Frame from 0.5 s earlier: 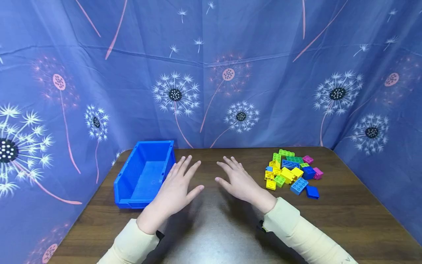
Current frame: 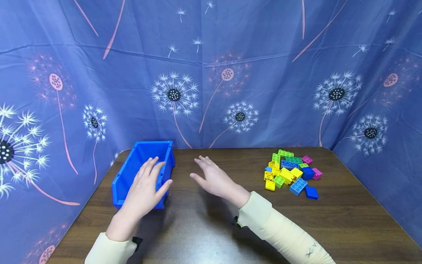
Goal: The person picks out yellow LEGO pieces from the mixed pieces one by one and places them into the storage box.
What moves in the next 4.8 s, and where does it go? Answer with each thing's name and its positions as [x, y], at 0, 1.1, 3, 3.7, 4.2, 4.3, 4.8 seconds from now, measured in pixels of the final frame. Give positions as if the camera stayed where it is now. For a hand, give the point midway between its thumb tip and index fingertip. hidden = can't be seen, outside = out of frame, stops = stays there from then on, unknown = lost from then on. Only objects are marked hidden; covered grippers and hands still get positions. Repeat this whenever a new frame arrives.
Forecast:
blue plastic storage bin: [141, 172] [146, 174] [152, 176] [165, 177] [176, 178] [179, 178] [191, 180]
left hand: [170, 173] [133, 159] [138, 167] [150, 168] [160, 166] [162, 166] [175, 167]
right hand: [196, 168] [174, 165] [173, 167] [185, 167] [197, 169] [200, 169] [213, 171]

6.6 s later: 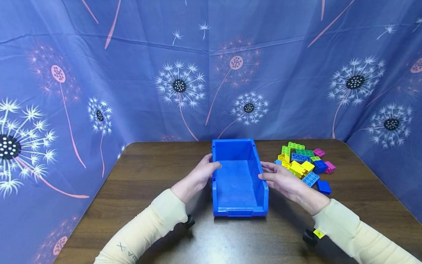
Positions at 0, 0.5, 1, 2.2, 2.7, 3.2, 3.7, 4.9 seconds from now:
small square yellow LEGO brick: [278, 170] [278, 170] [278, 170] [278, 170] [276, 168] [275, 166] [276, 158] [251, 162]
left hand: [220, 160] [219, 147] [221, 145] stops
right hand: [264, 169] [265, 169] [265, 169] [278, 167] [278, 170] [278, 168] [276, 162] [250, 165]

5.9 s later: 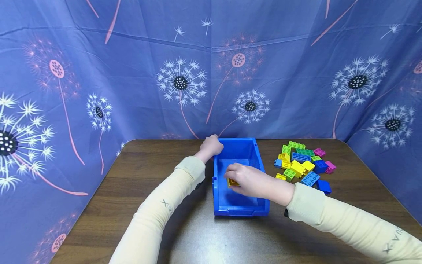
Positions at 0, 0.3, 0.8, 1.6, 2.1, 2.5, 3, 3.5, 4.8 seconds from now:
small square yellow LEGO brick: [233, 182] [231, 188] [228, 193] stops
right hand: [231, 187] [229, 192] [226, 196] [224, 196] [224, 195] [226, 188] [238, 174] [260, 161] [280, 178]

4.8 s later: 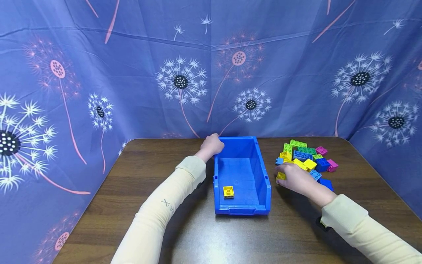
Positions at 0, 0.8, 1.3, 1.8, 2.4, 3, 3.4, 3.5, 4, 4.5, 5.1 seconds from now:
small square yellow LEGO brick: [281, 176] [279, 176] [279, 176] [278, 172] [276, 165] [271, 158] [261, 161] [258, 163] [247, 175] [241, 183] [237, 192]
right hand: [281, 177] [280, 178] [280, 180] [279, 177] [277, 169] [270, 163] [259, 165] [256, 167] [245, 180] [239, 189] [235, 198]

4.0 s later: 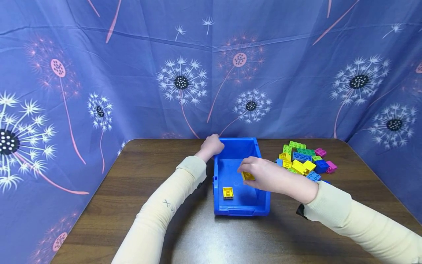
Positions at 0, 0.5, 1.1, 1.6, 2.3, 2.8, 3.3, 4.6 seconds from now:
small square yellow LEGO brick: [248, 175] [242, 184] [237, 193] [235, 196] [235, 196] [238, 199] stops
right hand: [245, 181] [239, 190] [236, 199] [236, 203] [234, 202] [235, 199] [239, 186] [282, 155]

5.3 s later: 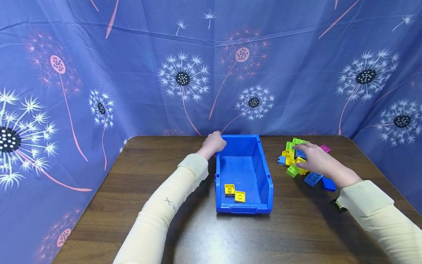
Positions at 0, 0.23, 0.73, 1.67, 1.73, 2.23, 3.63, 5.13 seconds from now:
larger yellow LEGO brick: [301, 162] [301, 162] [300, 163] [299, 164] [300, 164] [299, 162] [294, 151] [264, 156]
right hand: [300, 157] [303, 161] [302, 166] [302, 167] [302, 167] [301, 165] [295, 153] [265, 156]

